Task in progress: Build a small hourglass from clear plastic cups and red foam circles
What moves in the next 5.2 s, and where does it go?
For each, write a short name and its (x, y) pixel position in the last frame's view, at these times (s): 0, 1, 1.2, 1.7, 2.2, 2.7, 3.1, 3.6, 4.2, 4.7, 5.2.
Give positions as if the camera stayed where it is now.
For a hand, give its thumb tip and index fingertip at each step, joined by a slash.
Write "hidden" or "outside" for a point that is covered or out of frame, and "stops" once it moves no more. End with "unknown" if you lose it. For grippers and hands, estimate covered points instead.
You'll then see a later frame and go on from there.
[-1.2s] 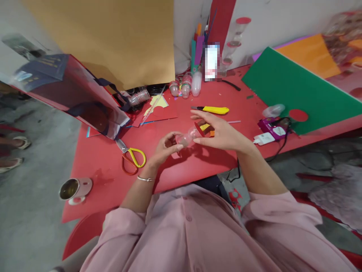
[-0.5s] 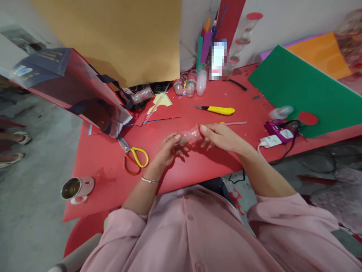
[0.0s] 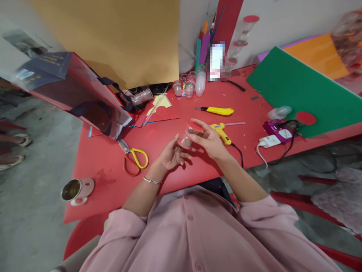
clear plastic hourglass with red foam circle: (189, 135) (186, 134) (188, 132) (186, 136) (180, 139) (176, 129) (174, 123) (170, 115) (170, 118) (169, 120) (172, 122)
left hand: (178, 136)/(192, 144) (175, 135)/(178, 134) (170, 133)/(174, 133) (165, 131)/(169, 131) (173, 137)/(173, 130) (172, 134)/(172, 132) (172, 132)/(170, 125) (174, 128)/(166, 116) (176, 132)/(171, 123) (175, 132)/(169, 122) (178, 135)/(172, 123)
right hand: (190, 135)/(191, 120) (182, 142)/(186, 133) (182, 142)/(186, 136) (180, 147)/(181, 138) (187, 143)/(182, 133) (186, 139)/(190, 124) (179, 139)/(178, 128) (177, 131)/(176, 119) (179, 137)/(178, 122) (184, 135)/(181, 118) (185, 134)/(181, 119)

